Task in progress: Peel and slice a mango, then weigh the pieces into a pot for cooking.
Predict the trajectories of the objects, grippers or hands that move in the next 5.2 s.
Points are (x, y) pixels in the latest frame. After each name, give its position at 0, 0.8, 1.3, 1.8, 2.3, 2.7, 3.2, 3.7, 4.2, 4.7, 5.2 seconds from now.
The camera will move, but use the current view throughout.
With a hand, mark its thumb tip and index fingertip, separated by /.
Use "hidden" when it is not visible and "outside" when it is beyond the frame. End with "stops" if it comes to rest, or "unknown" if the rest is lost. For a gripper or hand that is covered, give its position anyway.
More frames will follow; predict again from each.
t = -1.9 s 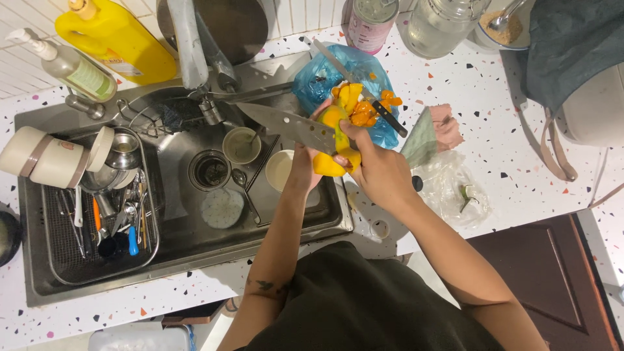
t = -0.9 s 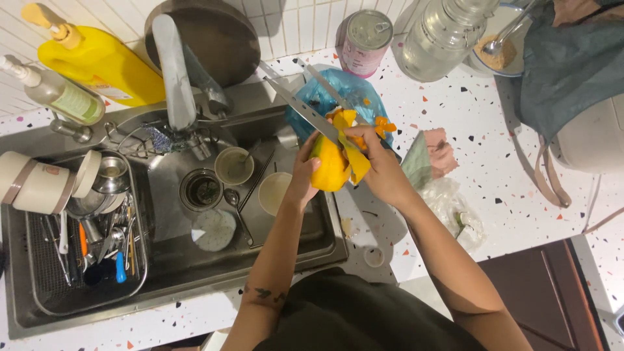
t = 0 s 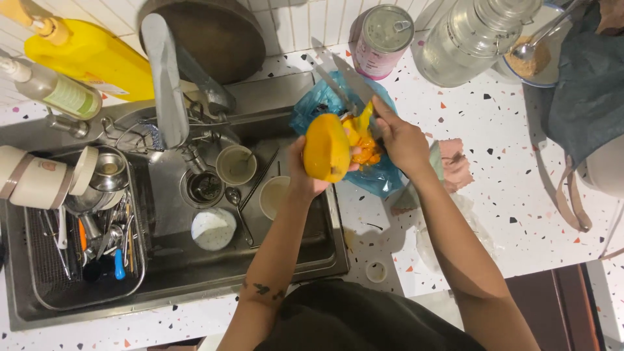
mango: (326, 147) (326, 142) (333, 145) (328, 146) (330, 152) (331, 156) (333, 159) (331, 159) (335, 166) (338, 165) (337, 156)
large knife with perforated blade: (365, 96) (325, 181) (319, 181) (317, 190) (315, 191) (321, 193) (317, 187) (322, 176) (330, 158) (336, 128) (343, 119)
left hand: (302, 133)/(334, 125) (297, 133)/(328, 128) (302, 140)/(333, 135) (297, 143)/(327, 136) (298, 146)/(329, 137) (298, 141)/(330, 135) (306, 156)/(330, 145) (307, 160)/(324, 143) (313, 164)/(333, 142) (313, 156)/(335, 151) (310, 146)/(336, 142)
right hand: (380, 121)/(375, 104) (337, 199)/(341, 165) (331, 205)/(346, 178) (334, 209)/(344, 176) (333, 213)/(341, 175) (342, 213)/(345, 175) (336, 210)/(350, 163) (348, 205)/(350, 161) (353, 187)/(359, 147) (360, 160)/(359, 140) (363, 135)/(354, 131)

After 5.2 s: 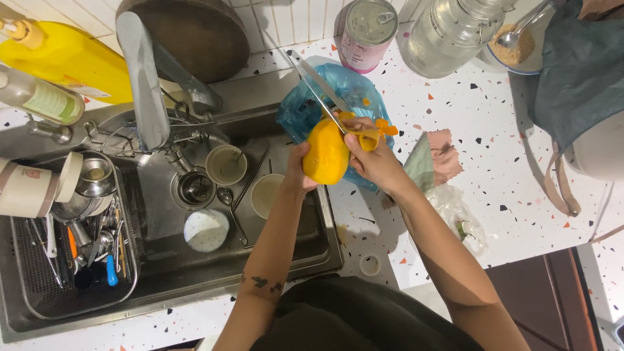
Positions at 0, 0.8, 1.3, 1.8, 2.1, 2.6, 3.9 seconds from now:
mango: (327, 152) (317, 146) (297, 143) (310, 135) (316, 137) stops
large knife with perforated blade: (330, 114) (336, 107) (347, 113) (311, 180) (315, 181) (312, 173) (308, 177)
left hand: (299, 142)/(325, 137) (292, 130)/(320, 118) (259, 126)/(293, 120) (272, 127)/(319, 113) (278, 129)/(326, 116) (281, 128)/(324, 118) (280, 127)/(319, 121)
right hand: (350, 129)/(342, 126) (348, 105)/(344, 120) (356, 106)/(352, 135) (328, 196)/(329, 156) (330, 200)/(333, 160) (331, 197)/(335, 165) (330, 200)/(334, 166)

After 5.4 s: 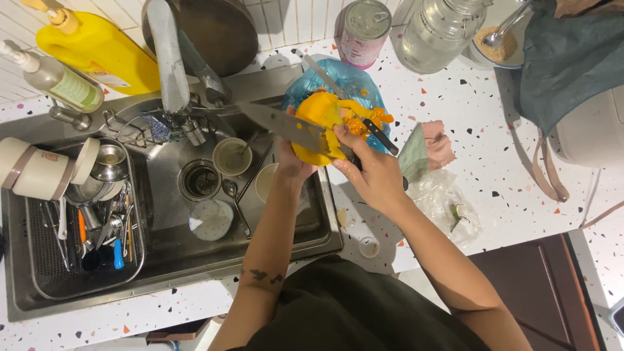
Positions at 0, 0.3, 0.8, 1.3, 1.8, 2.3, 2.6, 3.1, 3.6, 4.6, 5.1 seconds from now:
mango: (316, 128) (312, 138) (306, 123) (311, 116) (312, 123) (306, 127) (307, 128) (310, 136) (308, 139) (321, 136) (312, 133)
large knife with perforated blade: (310, 136) (374, 88) (336, 116) (312, 145) (309, 140) (308, 139) (308, 137) (311, 132) (312, 127) (331, 103) (339, 91)
left hand: (285, 110)/(315, 104) (285, 112)/(318, 105) (281, 107)/(316, 97) (281, 107)/(319, 99) (282, 110)/(317, 104) (279, 110)/(306, 104) (277, 108)/(298, 104) (282, 114)/(305, 109) (283, 114)/(311, 107) (301, 106)/(331, 107) (296, 111)/(324, 113)
right hand: (337, 160)/(346, 133) (377, 107)/(380, 97) (349, 133)/(347, 101) (330, 165)/(331, 125) (329, 163)/(336, 121) (332, 164)/(338, 121) (331, 163)/(331, 126) (332, 154)/(336, 116) (333, 150)/(331, 119) (348, 118)/(341, 111) (353, 90)/(348, 112)

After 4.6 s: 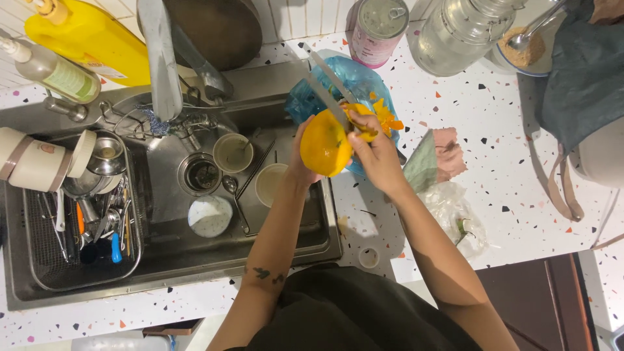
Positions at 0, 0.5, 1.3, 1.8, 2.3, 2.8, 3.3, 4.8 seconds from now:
mango: (325, 143) (315, 138) (319, 138) (321, 133) (325, 138) (327, 144) (332, 154) (404, 287)
large knife with perforated blade: (337, 111) (347, 97) (374, 111) (325, 151) (320, 139) (321, 130) (352, 103) (377, 341)
left hand: (305, 110)/(337, 113) (299, 115)/(329, 117) (295, 115)/(317, 118) (296, 113)/(314, 114) (302, 119)/(313, 113) (306, 120)/(320, 119) (313, 125)/(329, 128) (405, 257)/(424, 265)
right hand: (354, 129)/(348, 120) (361, 97)/(355, 119) (387, 98)/(367, 134) (341, 168)/(340, 131) (337, 162)/(343, 136) (337, 154)/(343, 132) (361, 116)/(358, 115) outside/(427, 345)

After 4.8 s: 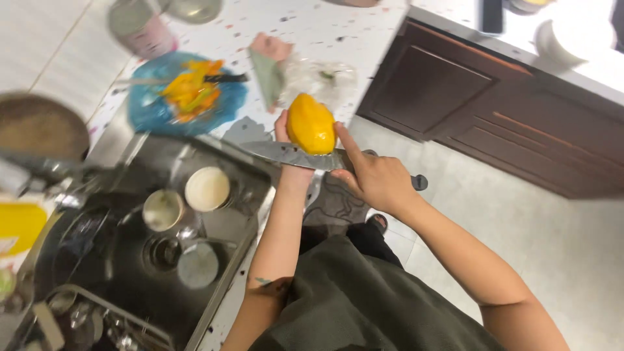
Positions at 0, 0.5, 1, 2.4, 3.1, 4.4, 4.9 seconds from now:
mango: (311, 124) (515, 102) (607, 69) (613, 16) (592, 33) outside outside
large knife with perforated blade: (317, 159) (547, 137) outside outside (599, 6) outside outside
mango slice: hidden hidden hidden hidden (599, 17) outside outside
left hand: (284, 104)/(305, 99) (495, 81)/(516, 84) (614, 51)/outside outside (585, 6)/(588, 18) outside outside
right hand: (338, 171)/(342, 127) (557, 155)/(581, 111) outside outside (617, 26)/(616, 13) outside outside

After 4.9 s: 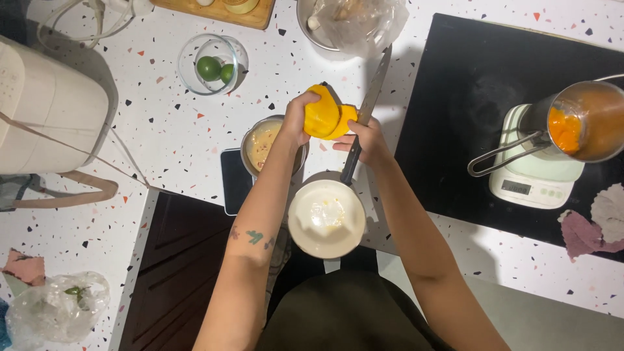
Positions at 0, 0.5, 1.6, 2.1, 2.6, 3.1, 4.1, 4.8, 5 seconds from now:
mango: (320, 111) (311, 130) (328, 206) (309, 209) (302, 205) (300, 199) (311, 227) (307, 232) (318, 233)
large knife with perforated blade: (368, 107) (395, 115) (554, 163) (326, 268) (319, 269) (329, 259) (324, 242) (324, 229) (323, 208)
mango slice: (344, 120) (361, 126) (565, 135) stops
left hand: (319, 95)/(317, 94) (305, 120)/(314, 106) (309, 197)/(328, 173) (284, 204)/(302, 184) (278, 205)/(287, 188) (280, 199)/(284, 182) (283, 209)/(302, 193) (277, 202)/(307, 201) (299, 204)/(319, 206)
right hand: (350, 121)/(352, 111) (370, 129)/(373, 119) (541, 198)/(519, 183) (347, 283)/(340, 239) (338, 278)/(336, 238) (346, 269)/(349, 227) (352, 255)/(342, 208) (345, 239)/(329, 202) (341, 221)/(328, 193)

